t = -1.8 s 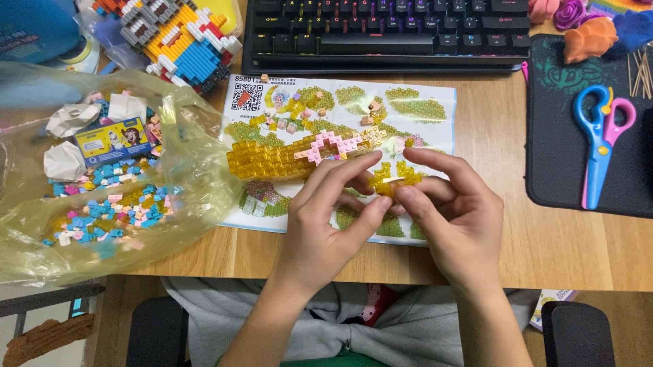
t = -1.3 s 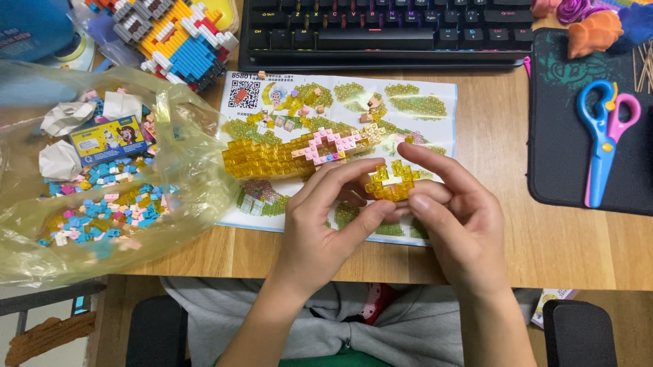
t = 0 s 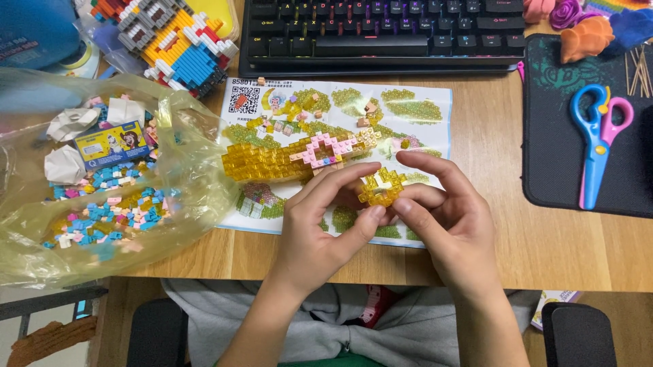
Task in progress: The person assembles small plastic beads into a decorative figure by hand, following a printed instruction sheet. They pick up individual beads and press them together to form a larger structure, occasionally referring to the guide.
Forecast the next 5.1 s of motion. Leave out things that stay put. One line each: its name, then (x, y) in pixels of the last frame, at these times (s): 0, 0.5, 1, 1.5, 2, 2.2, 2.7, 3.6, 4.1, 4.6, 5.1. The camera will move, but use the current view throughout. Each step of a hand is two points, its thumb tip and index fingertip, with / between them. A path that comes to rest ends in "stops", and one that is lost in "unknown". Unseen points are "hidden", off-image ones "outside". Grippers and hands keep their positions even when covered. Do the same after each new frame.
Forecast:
small translucent yellow brick assembly: (382, 189) (381, 189) (384, 194) (376, 180) (375, 179) (375, 180) (376, 180) (373, 191) (372, 195) (366, 198) (363, 193)
left hand: (378, 209)/(376, 169) (380, 211)/(376, 173) (376, 210)/(364, 190) (364, 192)/(355, 175) (363, 191)/(353, 174) (363, 191)/(353, 174) (363, 192)/(354, 177) (373, 203)/(372, 174) (378, 208)/(381, 174) (375, 212)/(375, 172) (372, 207)/(364, 167)
right hand: (399, 202)/(401, 157) (400, 203)/(404, 159) (405, 201)/(419, 161) (525, 178)/(529, 168) (538, 185)/(541, 174) (530, 183)/(532, 172) (492, 179)/(494, 170) (435, 181)/(428, 166) (396, 197)/(391, 189) (386, 204)/(387, 200) (396, 204)/(398, 194)

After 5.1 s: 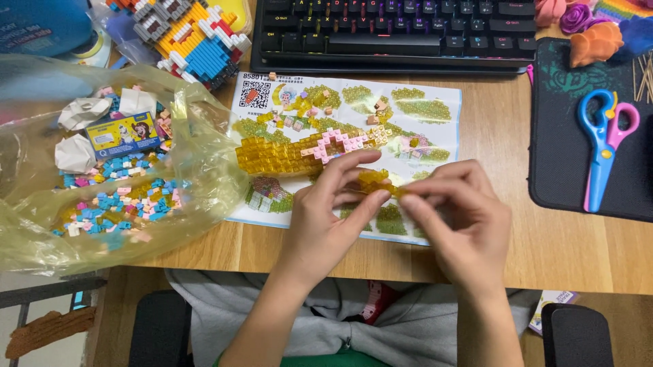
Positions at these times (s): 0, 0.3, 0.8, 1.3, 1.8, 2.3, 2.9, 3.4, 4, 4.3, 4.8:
small translucent yellow brick assembly: (374, 182) (364, 175) (377, 177) (392, 191) (392, 195) (392, 191) (393, 182) (390, 186) (397, 190) (423, 208) (435, 191)
tiny translucent yellow brick: (400, 191) (429, 158) stops
tiny translucent yellow brick: hidden hidden hidden hidden hidden (396, 238) (443, 132) stops
left hand: (383, 196)/(377, 157) (373, 190)/(369, 156) (379, 190)/(380, 153) (385, 200)/(393, 171) (387, 203)/(390, 184) (387, 200)/(390, 185) (380, 186)/(373, 178) (382, 188)/(376, 176) (382, 188)/(383, 170) (377, 194)/(386, 172) (386, 203)/(390, 179)
right hand: (407, 195)/(409, 185) (436, 163)/(438, 155) (450, 154)/(446, 141) (403, 194)/(399, 183) (405, 202)/(404, 192) (394, 231)/(393, 221) (456, 142)/(455, 127) (416, 199)/(416, 177) (417, 197)/(417, 189) (445, 211)/(442, 200) (460, 197)/(458, 184)

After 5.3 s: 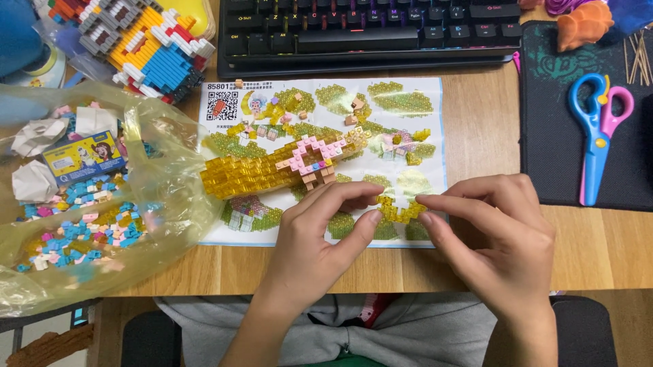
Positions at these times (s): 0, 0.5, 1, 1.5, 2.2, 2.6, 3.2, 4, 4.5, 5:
small translucent yellow brick assembly: (401, 210) (402, 214) (401, 212) (401, 221) (400, 222) (400, 221) (394, 220) (398, 227) stops
tiny translucent yellow brick: (412, 158) (412, 158) (412, 158) (412, 158) (412, 158) (412, 158) (412, 158) (408, 158) (456, 225) (482, 256)
left hand: (375, 215)/(382, 193) (374, 215)/(383, 198) (377, 218)/(381, 193) (396, 236)/(394, 205) (396, 237)/(393, 208) (398, 236)/(389, 212) (394, 233)/(388, 213) (398, 240)/(394, 209) stops
right hand: (425, 209)/(424, 198) (428, 212)/(427, 201) (427, 213)/(429, 201) (428, 222)/(431, 199) (427, 226)/(430, 205) (432, 227)/(427, 204) (433, 203)/(431, 190) (408, 157)/(403, 143) (470, 225)/(439, 208) (499, 253)/(453, 241)

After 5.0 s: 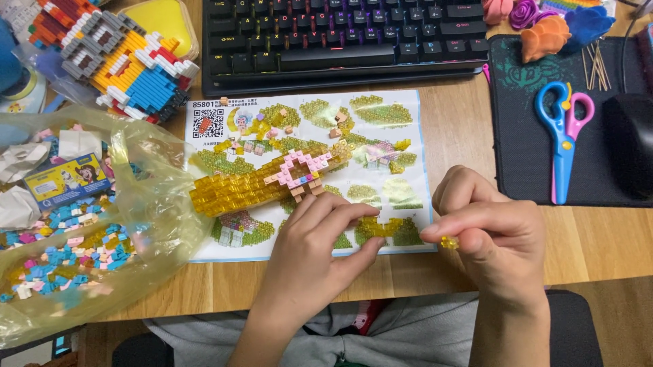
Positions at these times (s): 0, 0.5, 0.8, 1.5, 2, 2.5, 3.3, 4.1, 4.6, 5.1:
small translucent yellow brick assembly: (381, 227) (379, 227) (380, 223) (376, 226) (378, 229) (378, 231) (379, 231) (382, 242) (410, 219) (406, 184)
tiny translucent yellow brick: (449, 243) (394, 168) (389, 166) (389, 166) (389, 166) (389, 166) (389, 166) (389, 166) (389, 166) hidden
left hand: (381, 240)/(376, 211) (379, 238)/(374, 215) (380, 239)/(373, 212) (377, 240)/(364, 217) (377, 241)/(362, 219) (380, 245)/(364, 221) (380, 243)/(363, 219) (381, 249)/(373, 231) (383, 252)/(373, 219) (412, 284)/(406, 267)
right hand: (466, 240)/(427, 232) (387, 176)/(387, 154) (424, 195)/(417, 174) (401, 226)/(390, 241) (401, 228)/(388, 232) (403, 230)/(390, 240) (406, 230)/(393, 242) (409, 231)/(389, 239) (433, 222)/(416, 219) (425, 188)/(438, 199)

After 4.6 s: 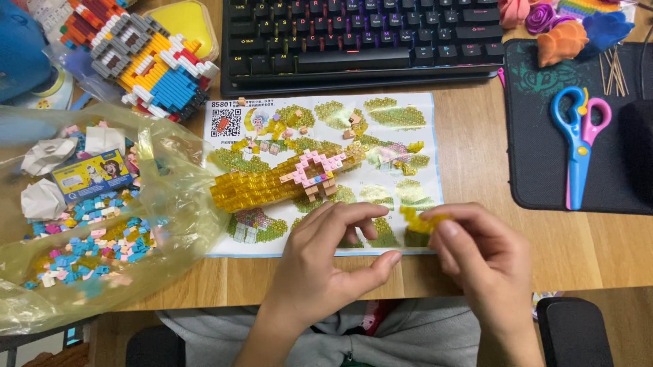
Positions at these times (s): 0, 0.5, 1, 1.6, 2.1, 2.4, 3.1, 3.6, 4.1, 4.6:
small translucent yellow brick assembly: (421, 221) (417, 186) (416, 182) (423, 176) (429, 171) stops
tiny translucent yellow brick: (408, 169) hidden hidden (414, 178) (421, 245) (410, 248) (399, 272) (400, 278) (409, 280) (417, 284)
tiny translucent yellow brick: (415, 147) (415, 147) hidden hidden hidden hidden (409, 162) (414, 166) (438, 271) (444, 281)
left hand: (394, 253)/(385, 220) (423, 285)/(417, 269) (439, 304)/(435, 296) (431, 291)/(427, 280) (401, 259)/(395, 237) (403, 260)/(394, 248) (397, 285)/(387, 272) (399, 289)/(387, 278) (399, 282)/(401, 276) (400, 282)/(402, 269)
right hand: (445, 224)/(427, 221) (437, 190)/(450, 202) (403, 195)/(405, 165) (423, 190)/(422, 174) (430, 253)/(414, 237) (420, 262)/(406, 246) (400, 177)/(402, 157) (406, 178)/(421, 164) (434, 276)/(435, 261) (431, 280)/(441, 266)

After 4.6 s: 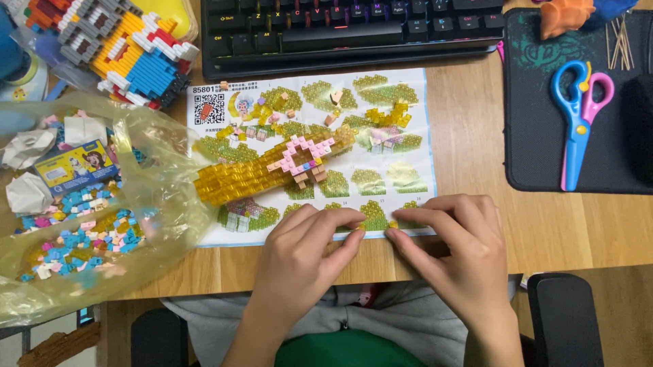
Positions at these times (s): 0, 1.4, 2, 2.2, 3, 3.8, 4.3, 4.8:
tiny translucent yellow brick: (393, 224) (374, 216) (373, 217) (374, 216) hidden (401, 180) (385, 162) (389, 172)
left hand: (359, 232)/(360, 219) (364, 225)/(366, 207) (364, 226)/(365, 206) (364, 225)/(366, 206) (361, 229)/(368, 205) (372, 226)/(369, 194) (372, 223)/(367, 196) (376, 219)/(363, 212)
right hand: (392, 230)/(401, 215) (383, 225)/(378, 210) (383, 224)/(377, 209) (384, 223)/(377, 209) (386, 231)/(388, 232) (409, 188)/(414, 177) (394, 170)/(397, 156) (395, 174)/(395, 166)

